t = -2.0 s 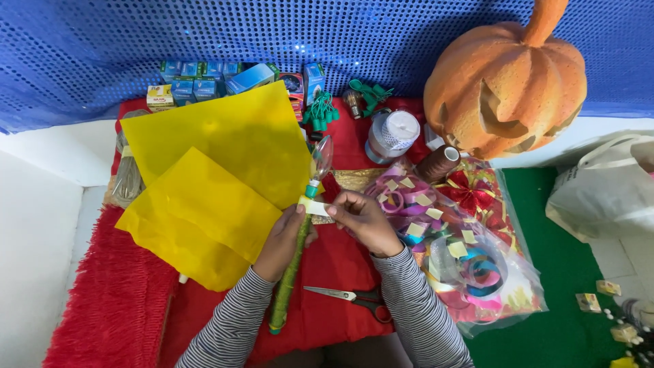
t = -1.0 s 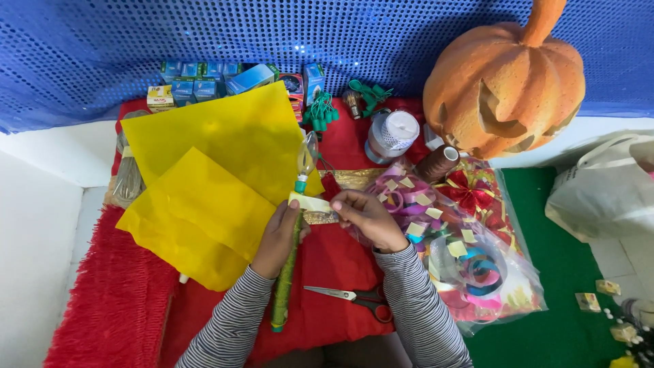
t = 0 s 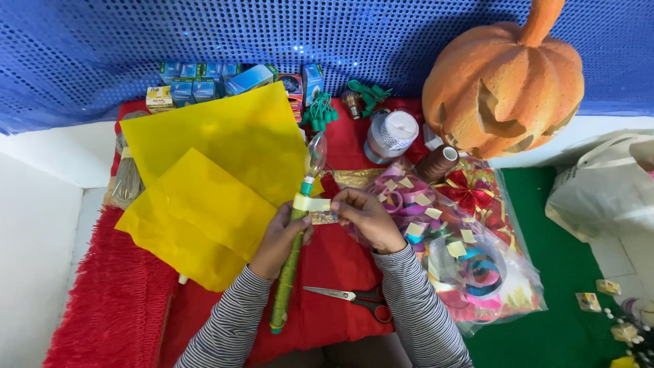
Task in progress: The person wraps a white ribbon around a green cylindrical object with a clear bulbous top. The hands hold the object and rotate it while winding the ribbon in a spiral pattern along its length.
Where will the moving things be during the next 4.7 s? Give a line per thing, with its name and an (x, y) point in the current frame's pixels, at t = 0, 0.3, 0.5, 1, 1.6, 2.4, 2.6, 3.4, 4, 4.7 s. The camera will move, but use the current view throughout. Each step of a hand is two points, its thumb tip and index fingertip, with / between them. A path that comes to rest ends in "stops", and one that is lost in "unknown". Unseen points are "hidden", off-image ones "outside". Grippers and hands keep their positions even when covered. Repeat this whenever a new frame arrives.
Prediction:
green wrapped stick with bulb socket: (291, 258) (292, 256) (293, 253) (293, 254) (298, 255) (299, 257) (300, 258) (300, 260) (301, 264) (305, 265)
clear flame-shaped light bulb: (316, 155) (317, 155) (321, 154) (328, 155) (331, 158) (329, 159) (329, 160) (328, 162) stops
left hand: (310, 216)/(310, 205) (310, 213)/(310, 200) (308, 209)/(311, 202) (304, 207)/(305, 193) (303, 208)/(302, 206) (300, 211)/(300, 212) (300, 212)/(300, 211) (301, 215)/(301, 214) (305, 218)/(304, 213) (311, 208)/(325, 234)
right hand: (332, 204)/(329, 206) (333, 204)/(330, 206) (332, 205)/(328, 206) (331, 206)/(328, 206) (325, 207)/(324, 209) (325, 208)/(325, 209) (325, 208)/(324, 210) (324, 210)/(325, 213) stops

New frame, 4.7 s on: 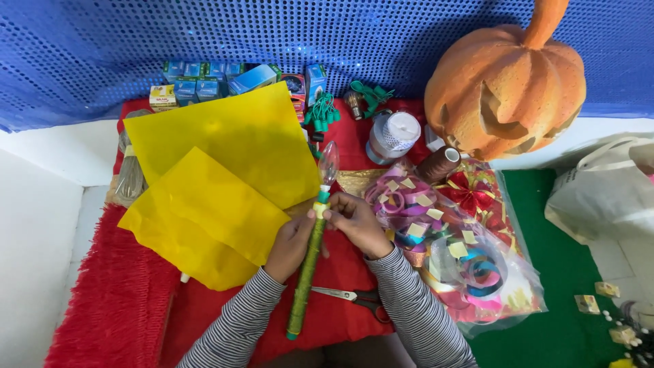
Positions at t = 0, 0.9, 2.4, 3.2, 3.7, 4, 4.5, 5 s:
clear flame-shaped light bulb: (328, 165) (337, 172) (335, 170) (339, 212) (345, 191) (349, 179) (347, 178) (351, 183)
cream-white tape strip: (320, 210) (323, 216) (322, 214) (317, 211) (329, 221) (330, 222) stops
left hand: (314, 208)/(328, 234) (321, 216)/(336, 235) (312, 214)/(330, 238) (310, 208)/(327, 235) (328, 218)/(330, 250) (329, 216)/(335, 240) (328, 217)/(338, 241) (325, 225)/(332, 258)
right hand: (323, 213)/(322, 211) (326, 210)/(317, 225) (326, 208)/(324, 228) (341, 187)/(346, 219) (328, 185)/(323, 216) (345, 186)/(328, 196) (340, 199)/(327, 204) (343, 211)/(328, 210)

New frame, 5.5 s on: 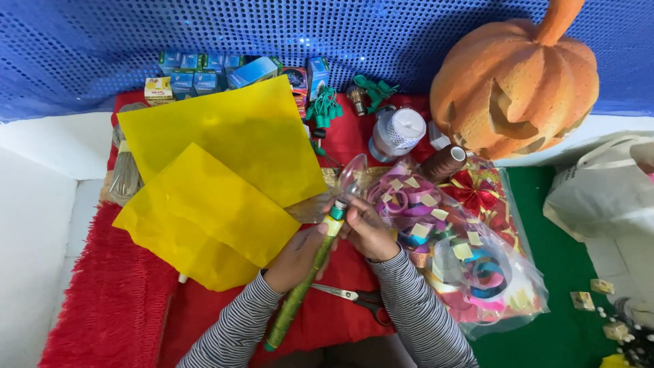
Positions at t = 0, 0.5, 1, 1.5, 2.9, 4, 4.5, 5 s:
clear flame-shaped light bulb: (352, 178) (356, 186) (367, 196) (353, 182) (349, 182) (356, 187) stops
cream-white tape strip: (332, 226) (334, 231) (340, 236) (331, 226) stops
left hand: (322, 224)/(330, 261) (327, 226)/(338, 257) (332, 231)/(343, 264) (325, 223)/(334, 259) (331, 228)/(338, 244) (334, 225)/(341, 257) (332, 227)/(338, 254) (330, 227)/(336, 254)
right hand: (352, 208)/(326, 203) (346, 216)/(332, 208) (350, 226)/(332, 217) (341, 212)/(329, 201) (337, 210)/(338, 210) (344, 217)/(328, 214) stops

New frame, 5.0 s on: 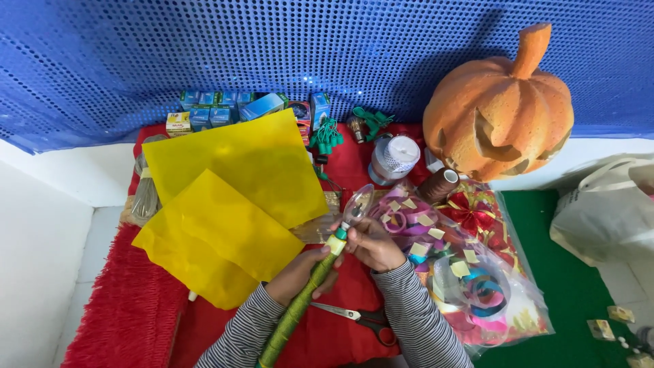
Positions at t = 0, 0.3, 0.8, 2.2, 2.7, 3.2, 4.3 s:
right hand: (348, 234)/(331, 228) (350, 233)/(345, 246) (349, 235)/(332, 232) (346, 238)/(339, 238) (345, 234)/(330, 231) (350, 232)/(338, 240) (347, 232)/(338, 236)

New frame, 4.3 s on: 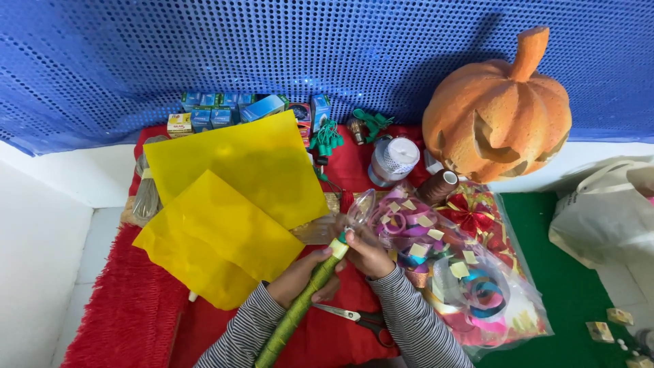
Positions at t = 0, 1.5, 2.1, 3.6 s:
right hand: (347, 232)/(339, 237) (340, 228)/(344, 243) (342, 228)/(346, 252) (339, 229)/(346, 245)

